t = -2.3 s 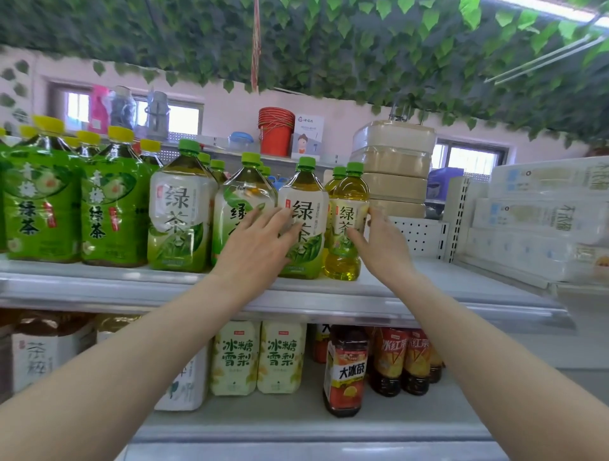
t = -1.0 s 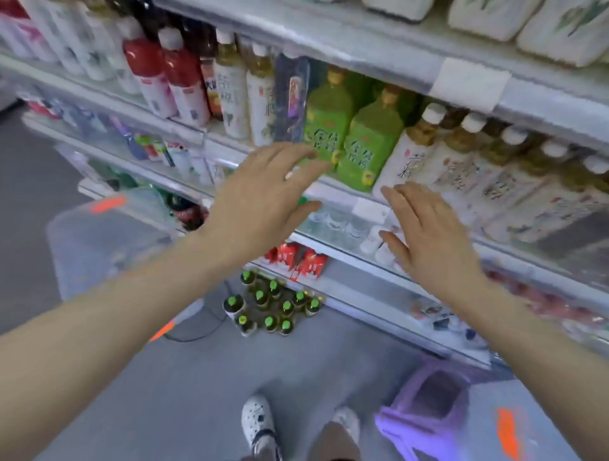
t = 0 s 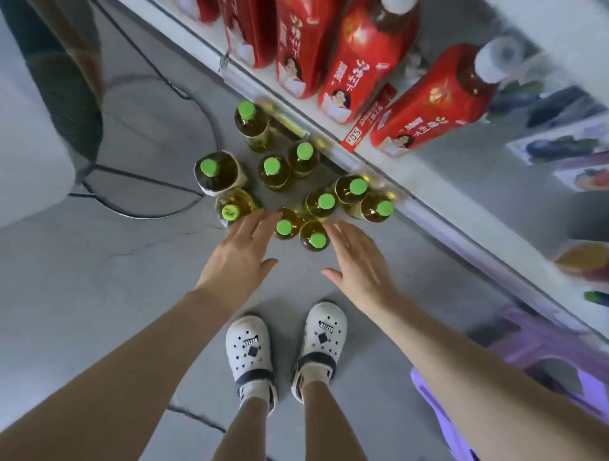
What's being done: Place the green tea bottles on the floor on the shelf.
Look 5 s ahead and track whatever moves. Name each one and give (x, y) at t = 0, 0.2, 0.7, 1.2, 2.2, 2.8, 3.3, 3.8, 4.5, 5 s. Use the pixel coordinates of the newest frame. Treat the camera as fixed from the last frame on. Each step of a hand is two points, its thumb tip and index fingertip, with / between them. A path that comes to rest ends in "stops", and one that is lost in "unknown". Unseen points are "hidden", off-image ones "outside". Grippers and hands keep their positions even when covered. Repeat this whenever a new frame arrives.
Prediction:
small green tea bottle: (286, 224) (286, 224) (286, 228) (294, 276) hidden hidden hidden hidden hidden hidden
small green tea bottle: (314, 235) (314, 235) (324, 243) (411, 293) hidden hidden hidden hidden hidden hidden
left hand: (270, 271)/(272, 220) (280, 249)/(283, 200) (274, 247)/(284, 222) (296, 314)/(296, 252) unknown
right hand: (323, 275)/(329, 225) (312, 265)/(322, 223) (316, 259)/(332, 230) (401, 317)/(418, 283) unknown

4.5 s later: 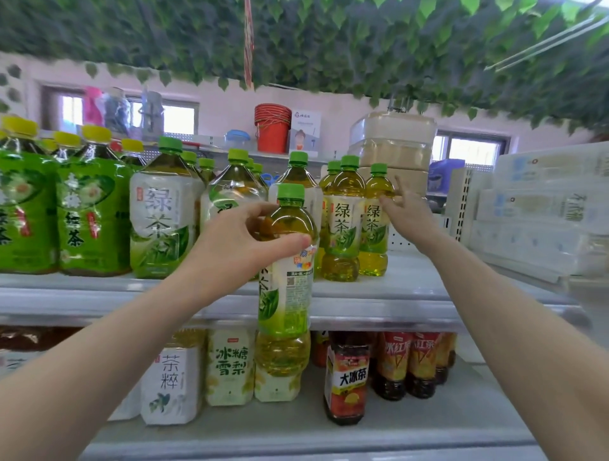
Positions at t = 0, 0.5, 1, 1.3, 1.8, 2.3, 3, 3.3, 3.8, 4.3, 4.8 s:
small green tea bottle: (286, 281) (318, 270) (373, 233) (413, 195) (389, 223) (381, 221) (390, 225) (390, 225) (390, 225) hidden hidden
left hand: (312, 240)/(293, 207) (347, 233)/(305, 210) (343, 205)/(328, 200) (340, 223)/(351, 182) (332, 228)/(355, 192) (329, 231)/(354, 193) (325, 242)/(342, 199) (280, 267)/(286, 218) outside/(27, 426) outside outside
right hand: (380, 195)/(391, 174) (296, 314)/(340, 250) (353, 260)/(388, 225) (393, 219)/(423, 190) (377, 238)/(397, 215) (380, 237)/(394, 215) (390, 239)/(408, 214) (368, 275)/(380, 222) outside/(167, 420) outside outside

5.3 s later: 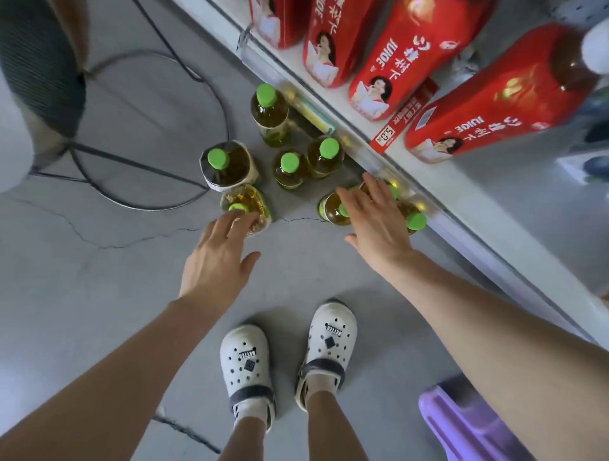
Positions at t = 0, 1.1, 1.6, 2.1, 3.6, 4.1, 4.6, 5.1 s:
small green tea bottle: (290, 168) (297, 178) (350, 234) hidden hidden hidden hidden hidden
small green tea bottle: (334, 208) (342, 217) (507, 271) hidden hidden hidden hidden hidden
left hand: (254, 259)/(250, 219) (298, 192)/(291, 158) (372, 279)/(345, 167) unknown
right hand: (351, 244)/(347, 191) (351, 238)/(354, 207) (495, 301)/(600, 231) unknown

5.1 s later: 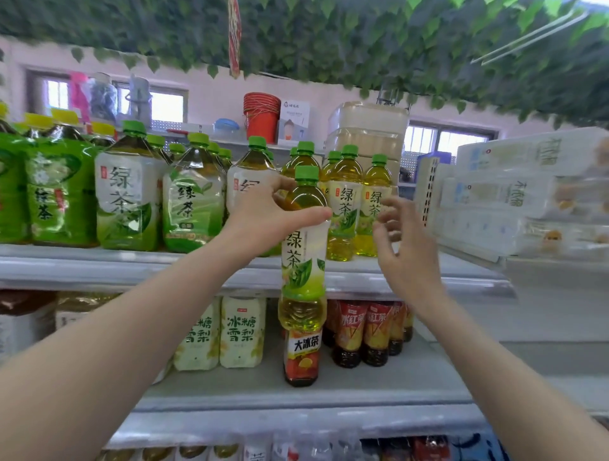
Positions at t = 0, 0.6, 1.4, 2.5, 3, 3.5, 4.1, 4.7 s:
small green tea bottle: (304, 250) (370, 261) (391, 208) stops
left hand: (334, 212)/(302, 187) (388, 213)/(361, 200) (322, 243)/(347, 218) (278, 259)/(284, 218) (18, 454)/(42, 397) outside outside outside
right hand: (376, 223)/(381, 205) (351, 277)/(381, 248) (378, 221)/(397, 205) (350, 259)/(358, 210) (143, 420)/(160, 355) outside outside outside

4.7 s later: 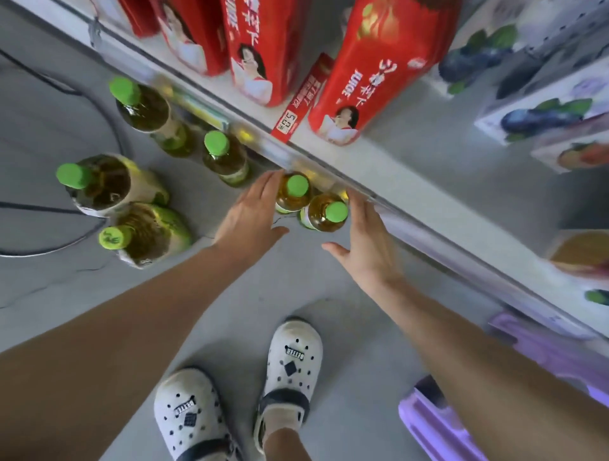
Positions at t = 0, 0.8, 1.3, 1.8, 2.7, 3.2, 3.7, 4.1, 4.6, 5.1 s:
small green tea bottle: (291, 193) (253, 233) hidden hidden hidden hidden hidden hidden hidden hidden
small green tea bottle: (324, 213) (331, 228) (602, 418) hidden hidden hidden hidden hidden hidden hidden
left hand: (288, 230)/(280, 168) (264, 261)/(248, 209) outside/(166, 186) unknown
right hand: (322, 244)/(351, 190) (317, 243)/(346, 211) outside unknown

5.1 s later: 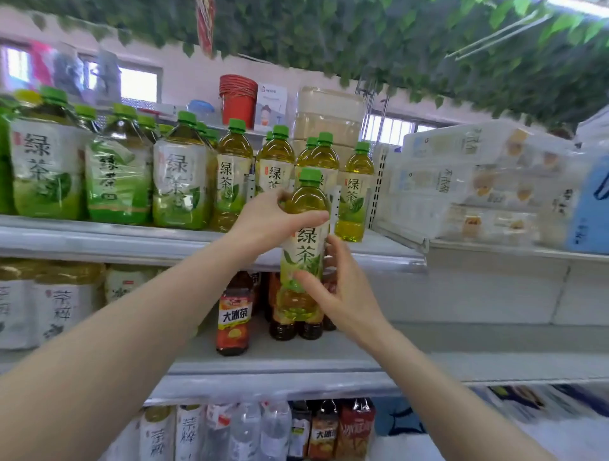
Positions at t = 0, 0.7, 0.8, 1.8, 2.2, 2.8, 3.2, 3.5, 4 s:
small green tea bottle: (304, 245) (386, 169) (379, 172) (354, 193) (356, 193) (356, 193) hidden hidden hidden
left hand: (330, 214)/(306, 200) (327, 206)/(308, 178) (323, 210)/(303, 179) (316, 217)/(308, 177) (321, 218)/(318, 180) (222, 326)/(223, 266) outside outside outside
right hand: (296, 269)/(313, 236) (371, 186)/(396, 166) (365, 185)/(387, 168) (344, 206)/(361, 191) (363, 211)/(373, 180) (313, 326)/(311, 270) outside/(79, 394) outside outside

